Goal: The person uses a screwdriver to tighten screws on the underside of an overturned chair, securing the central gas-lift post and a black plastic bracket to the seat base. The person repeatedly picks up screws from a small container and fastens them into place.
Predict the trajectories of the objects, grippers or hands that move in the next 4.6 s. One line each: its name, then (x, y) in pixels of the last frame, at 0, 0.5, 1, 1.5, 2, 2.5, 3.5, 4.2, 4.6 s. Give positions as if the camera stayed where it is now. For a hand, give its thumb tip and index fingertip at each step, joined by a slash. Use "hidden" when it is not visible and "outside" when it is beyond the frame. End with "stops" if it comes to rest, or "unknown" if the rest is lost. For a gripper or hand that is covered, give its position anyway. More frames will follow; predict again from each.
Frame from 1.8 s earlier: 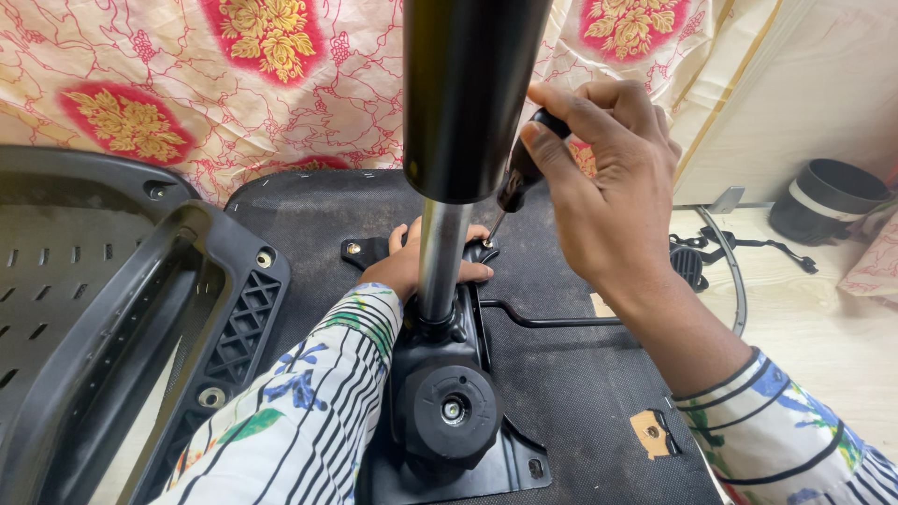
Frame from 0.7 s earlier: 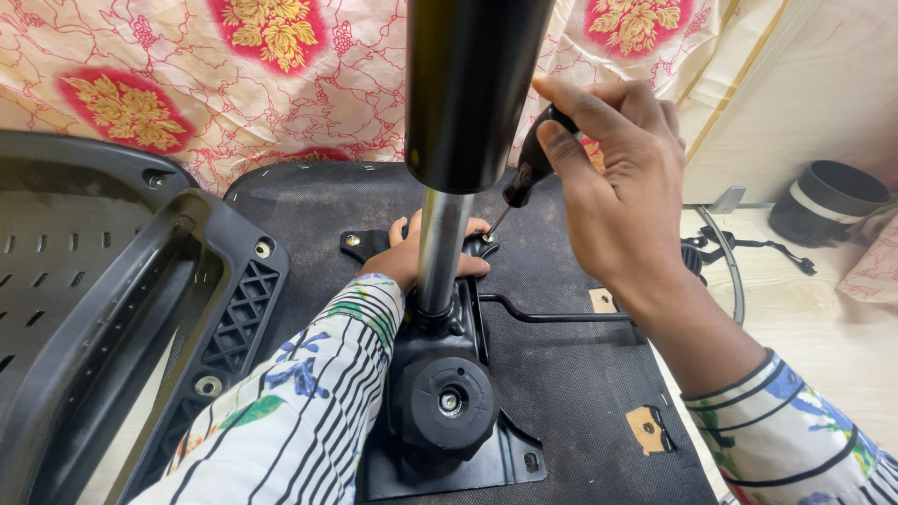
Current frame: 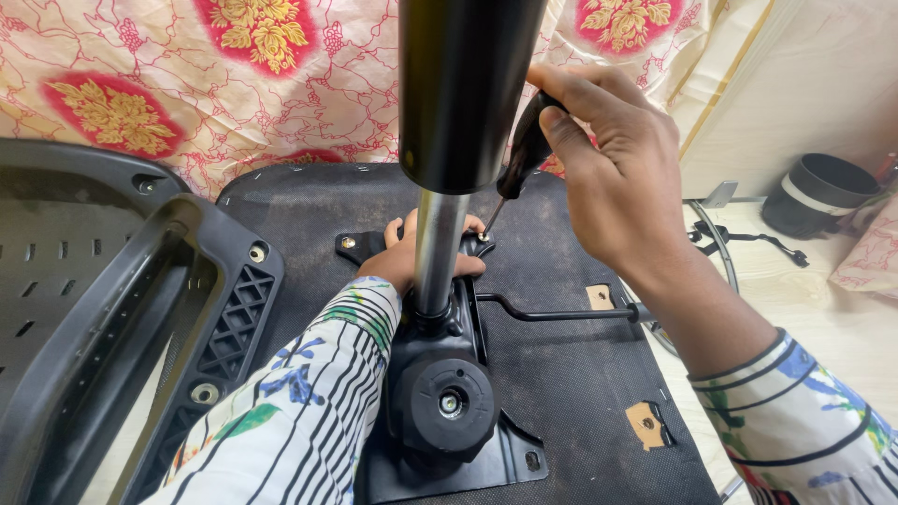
black-handled screwdriver: (518, 166) (518, 163) (527, 159) (528, 160) (520, 158) (522, 158) (538, 170) (555, 179) (549, 171)
right hand: (553, 112)/(535, 69) (532, 119)/(520, 72) (539, 113)/(537, 65) (533, 117)/(538, 72) (510, 129)/(519, 88) (542, 120)/(535, 69) (563, 133)/(571, 83) (576, 154)/(596, 112) (591, 133)/(577, 84)

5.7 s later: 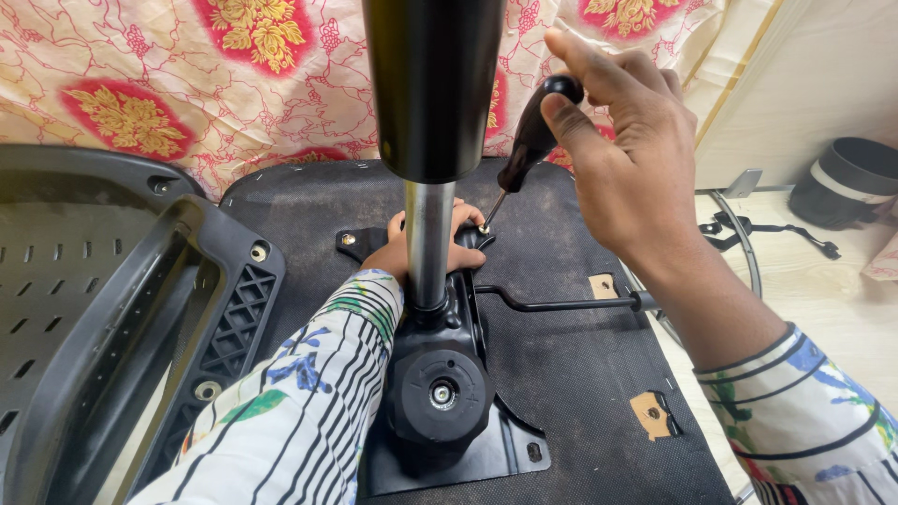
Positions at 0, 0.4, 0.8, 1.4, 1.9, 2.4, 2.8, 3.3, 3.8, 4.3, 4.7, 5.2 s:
black-handled screwdriver: (523, 157) (522, 156) (523, 154) (526, 157) (536, 156) (531, 156) (528, 159) (531, 163) (540, 178) (526, 163) (544, 169) (544, 155)
right hand: (552, 106)/(555, 37) (531, 99)/(550, 45) (563, 97)/(548, 46) (567, 116)/(547, 59) (587, 102)/(568, 57) (568, 102)/(555, 50) (539, 103)/(550, 68) (562, 104)/(557, 86) (598, 134)/(575, 121) (548, 59)/(550, 96) (603, 62)/(584, 101) (580, 63)/(585, 78)

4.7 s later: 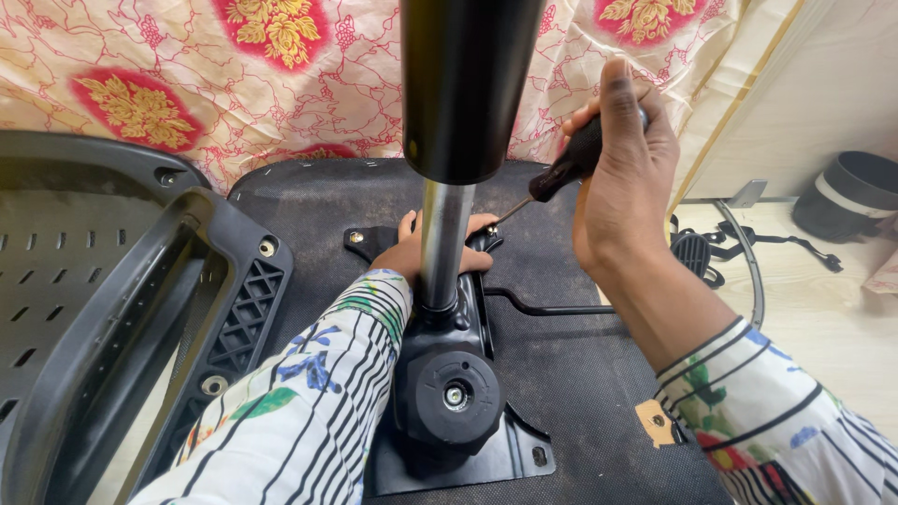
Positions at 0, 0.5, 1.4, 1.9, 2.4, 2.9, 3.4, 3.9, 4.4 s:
black-handled screwdriver: (560, 173) (558, 159) (536, 167) (526, 160) (511, 160) (521, 148) (526, 159) (514, 161) (523, 158)
right hand: (625, 68)/(602, 107) (600, 69)/(602, 84) (555, 90)/(549, 117) (582, 39)/(550, 89) (531, 49)/(539, 78) (539, 66)/(527, 66) (549, 99)/(542, 101) (511, 97)/(525, 80) (545, 105)/(525, 76)

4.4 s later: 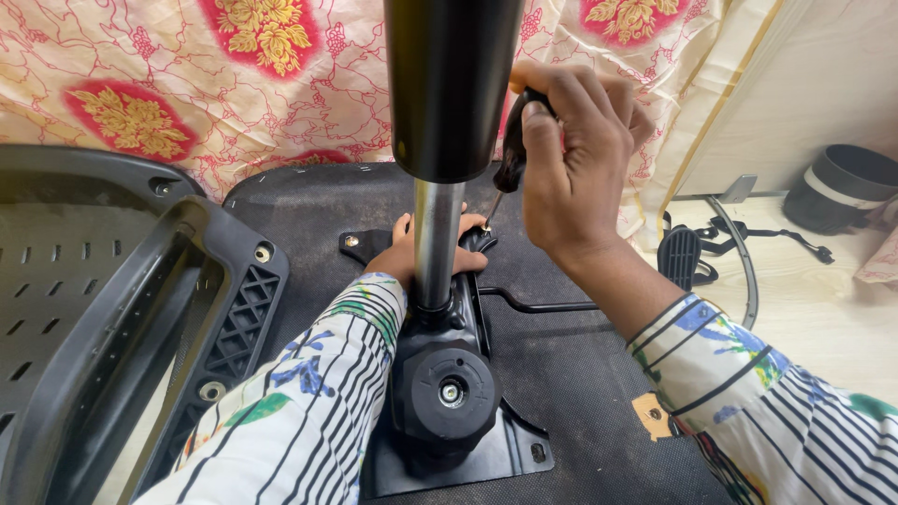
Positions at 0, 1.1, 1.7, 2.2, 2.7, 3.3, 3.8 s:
black-handled screwdriver: (512, 160) (518, 154) (524, 154) (527, 153) (528, 148) (525, 143) (524, 141)
left hand: (483, 269)/(483, 218) (484, 268)/(481, 217) (485, 265)/(487, 218) (493, 257)/(485, 218) (488, 241)/(486, 232) stops
right hand: (532, 107)/(511, 79) (500, 148)/(539, 86) (502, 143)/(544, 83) (509, 130)/(555, 83) (515, 121)/(563, 67) (506, 109)/(556, 63) (510, 103)/(557, 48)

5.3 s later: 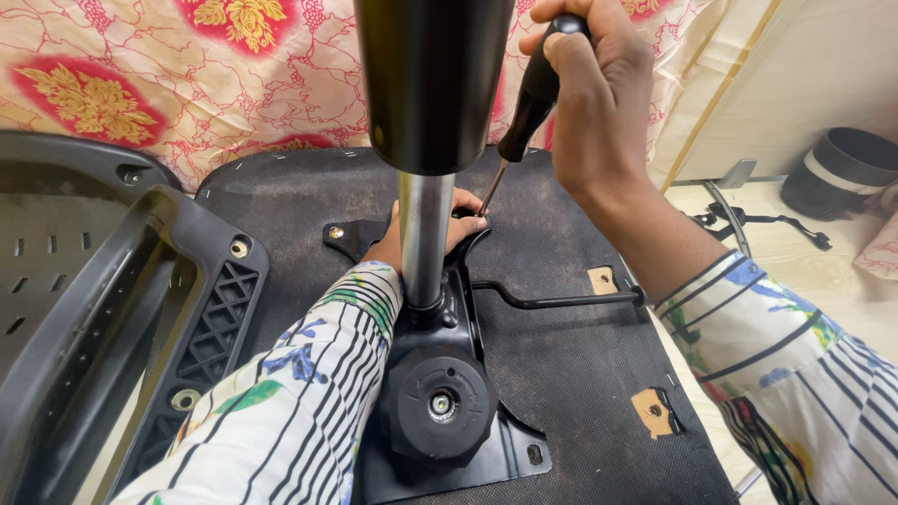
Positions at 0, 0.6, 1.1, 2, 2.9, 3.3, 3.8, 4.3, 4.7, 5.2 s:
black-handled screwdriver: (528, 116) (514, 120) (523, 122) (513, 120) (511, 120) (509, 123) (513, 119) (516, 118) (531, 118) (582, 175)
right hand: (560, 30)/(534, 15) (533, 34)/(516, 18) (523, 36)/(522, 24) (518, 34)/(525, 33) (520, 43)/(525, 12) (507, 45)/(521, 32) (549, 44)/(519, 35) (549, 49)/(533, 5) (520, 103)/(545, 32) (564, 167)/(629, 152)

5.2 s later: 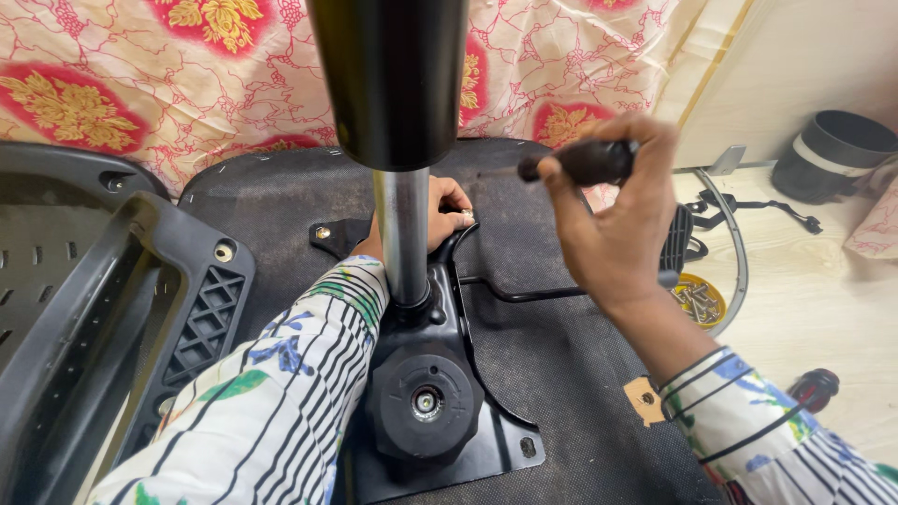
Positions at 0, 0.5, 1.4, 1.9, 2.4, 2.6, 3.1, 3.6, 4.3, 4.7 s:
black-handled screwdriver: (561, 167) (508, 235) (508, 274) (502, 289) stops
left hand: (470, 221)/(463, 210) (476, 216)/(479, 208) (473, 222)/(475, 214) (470, 218)/(477, 209) (463, 219)/(455, 205) (465, 226)/(451, 187) (463, 233)/(461, 202) (450, 243)/(462, 205) (456, 240)/(451, 198) (458, 239)/(453, 203)
right hand: (544, 159)/(607, 143) (515, 252)/(528, 236) (490, 270)/(496, 234) (477, 244)/(488, 198) (461, 217)/(470, 205) (457, 217)/(470, 211) (459, 224)/(471, 209) (454, 223)/(471, 214) (461, 219)/(469, 216) (461, 216)/(475, 214)

